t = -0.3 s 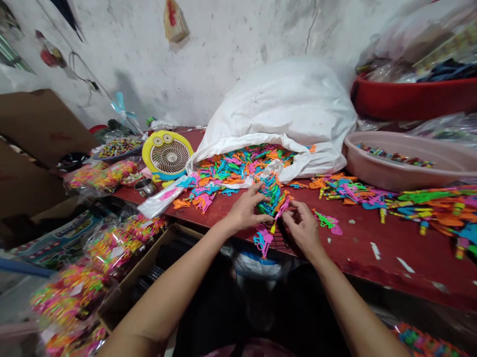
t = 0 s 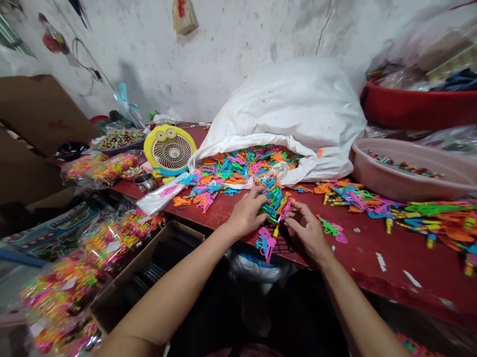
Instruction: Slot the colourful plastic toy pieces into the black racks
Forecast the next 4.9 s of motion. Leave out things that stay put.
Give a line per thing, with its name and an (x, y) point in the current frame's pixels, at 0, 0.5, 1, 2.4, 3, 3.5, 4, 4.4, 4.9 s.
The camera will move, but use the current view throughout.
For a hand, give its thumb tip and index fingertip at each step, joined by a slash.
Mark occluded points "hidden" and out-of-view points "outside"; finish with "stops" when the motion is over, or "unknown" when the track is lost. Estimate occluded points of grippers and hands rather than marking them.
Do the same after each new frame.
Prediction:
black rack with toy pieces: (274, 218) (276, 219) (277, 219) (269, 214) (265, 219) (261, 217) (259, 215) (256, 216) (254, 218)
pink and blue toy pieces: (267, 243) (267, 243) (267, 243) (256, 239) (293, 210) (286, 217) (280, 216) (269, 214) (270, 212)
left hand: (267, 216)/(270, 206) (272, 223)/(272, 208) (276, 226)/(274, 205) (276, 214)/(272, 201) (272, 213)/(269, 200) (268, 213)/(267, 201) (265, 212)/(265, 200) (264, 212)/(265, 200) (269, 215)/(267, 199)
right hand: (284, 217)/(287, 204) (282, 216)/(290, 208) (278, 214)/(288, 210) (268, 236)/(261, 235) (287, 221)/(288, 221) (279, 222)/(277, 218) (277, 221)/(274, 220) (269, 218)/(270, 218) (270, 217)/(272, 219)

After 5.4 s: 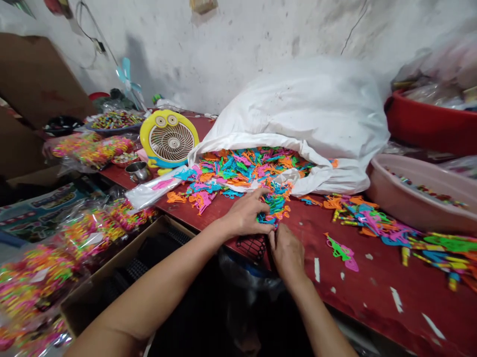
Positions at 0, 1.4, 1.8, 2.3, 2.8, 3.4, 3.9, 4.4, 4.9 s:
black rack with toy pieces: (262, 230) (273, 212) (270, 211) (267, 207) (265, 205) (265, 210) (263, 214) (264, 211) (262, 207)
left hand: (272, 228)/(267, 220) (272, 209)/(269, 206) (268, 209)/(266, 203) (260, 232)/(258, 226) (259, 219)/(257, 224) (254, 224)/(250, 219) (263, 211)/(262, 209) (263, 218)/(261, 207) (260, 216)/(258, 204)
right hand: (271, 229)/(272, 232) (278, 230)/(272, 226) (274, 231)/(269, 228) (287, 209)/(282, 196) (279, 208)/(274, 194) (279, 207)/(273, 201) stops

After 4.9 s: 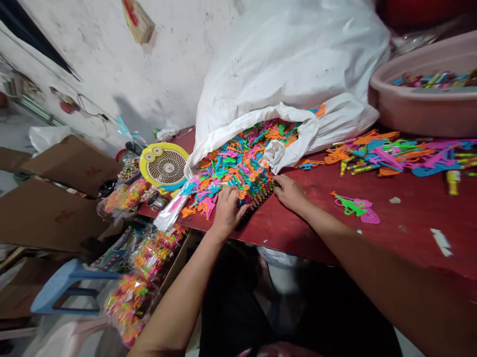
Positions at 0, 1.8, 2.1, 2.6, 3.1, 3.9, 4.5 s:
black rack with toy pieces: (256, 193) (254, 198) (271, 210) (271, 203) (271, 209) (285, 208) (283, 211)
blue and pink toy pieces: hidden hidden hidden hidden hidden (435, 191) (387, 211)
left hand: (251, 204)/(245, 193) (239, 225)/(236, 213) (291, 255)/(276, 234) (298, 254)/(285, 225) (302, 247)/(295, 227) (346, 249)/(326, 220) (335, 266)/(344, 253)

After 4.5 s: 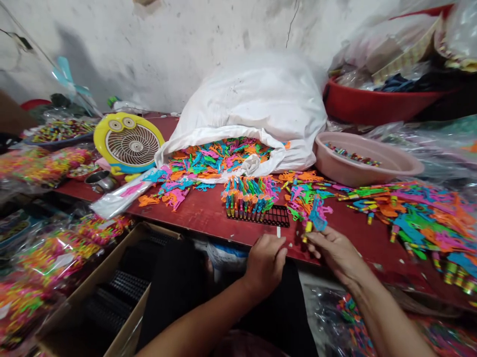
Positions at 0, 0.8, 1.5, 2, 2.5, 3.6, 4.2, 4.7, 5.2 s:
black rack with toy pieces: (256, 209) (256, 209) (252, 208) (250, 207) (251, 207) (249, 192) (249, 195) stops
blue and pink toy pieces: (316, 215) (282, 220) (286, 208) (283, 211) (284, 212) (281, 207) (274, 208) hidden hidden
left hand: (284, 251)/(290, 242) (277, 243)/(285, 239) (237, 219)/(226, 206) (236, 222)/(227, 208) (235, 223)/(228, 208) (281, 212)/(282, 201) (268, 204)/(278, 200) (282, 207)/(282, 196) (282, 205)/(285, 198)
right hand: (306, 233)/(307, 236) (280, 236)/(281, 240) (273, 216)/(282, 227) (268, 220)/(273, 228) (271, 222)/(276, 231) (270, 218)/(268, 221) (268, 218)/(269, 218) (269, 215)/(268, 215) (268, 216)/(265, 217)

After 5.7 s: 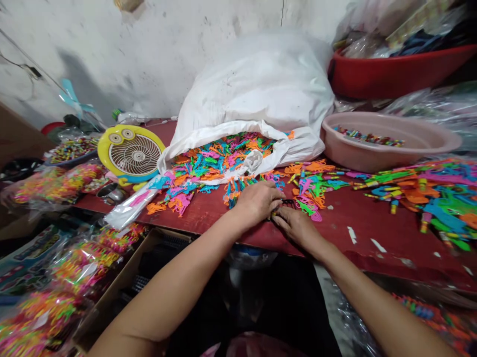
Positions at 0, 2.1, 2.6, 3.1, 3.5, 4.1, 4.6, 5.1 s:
black rack with toy pieces: (253, 195) (257, 202) (258, 203) (256, 205) (255, 206) (254, 205) (264, 196) (262, 201)
small bunch of blue and magenta toy pieces: hidden hidden (301, 219) (272, 217) (272, 214) (292, 212) (298, 199) (294, 199)
left hand: (281, 202)/(285, 201) (246, 212)/(246, 206) (245, 211)/(245, 206) (243, 212)/(244, 208) (243, 213)/(244, 208) (243, 216)/(237, 198) (267, 202)/(267, 195) (264, 198)/(264, 188)

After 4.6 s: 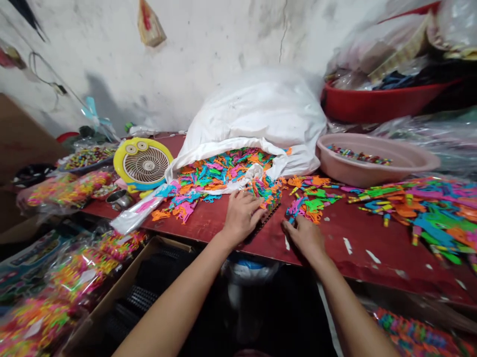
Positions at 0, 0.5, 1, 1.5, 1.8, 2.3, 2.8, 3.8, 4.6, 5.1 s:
black rack with toy pieces: (264, 204) (262, 209) (260, 209) (255, 208) (255, 212) (258, 215) (255, 214) (256, 212) (253, 207) (251, 205)
small bunch of blue and magenta toy pieces: (296, 209) (292, 209) (288, 212) (267, 227) (278, 231) (282, 238) (273, 228) (289, 228) (267, 218) (266, 212)
left hand: (267, 210)/(267, 203) (264, 206)/(264, 197) (262, 209)/(261, 196) (254, 233)/(256, 228) (259, 238)/(256, 231) (258, 231)/(257, 236) (254, 231)/(250, 232) (260, 217)/(257, 216) (257, 210)/(256, 212) (249, 229)/(248, 222)
right hand: (285, 220)/(290, 226) (285, 221)/(289, 222) (279, 223)/(282, 227) (261, 232)/(256, 226) (267, 238)/(266, 233) (270, 245)/(268, 238) (263, 234)/(265, 237) (278, 236)/(284, 245) (262, 224)/(261, 226) (260, 219)/(263, 224)

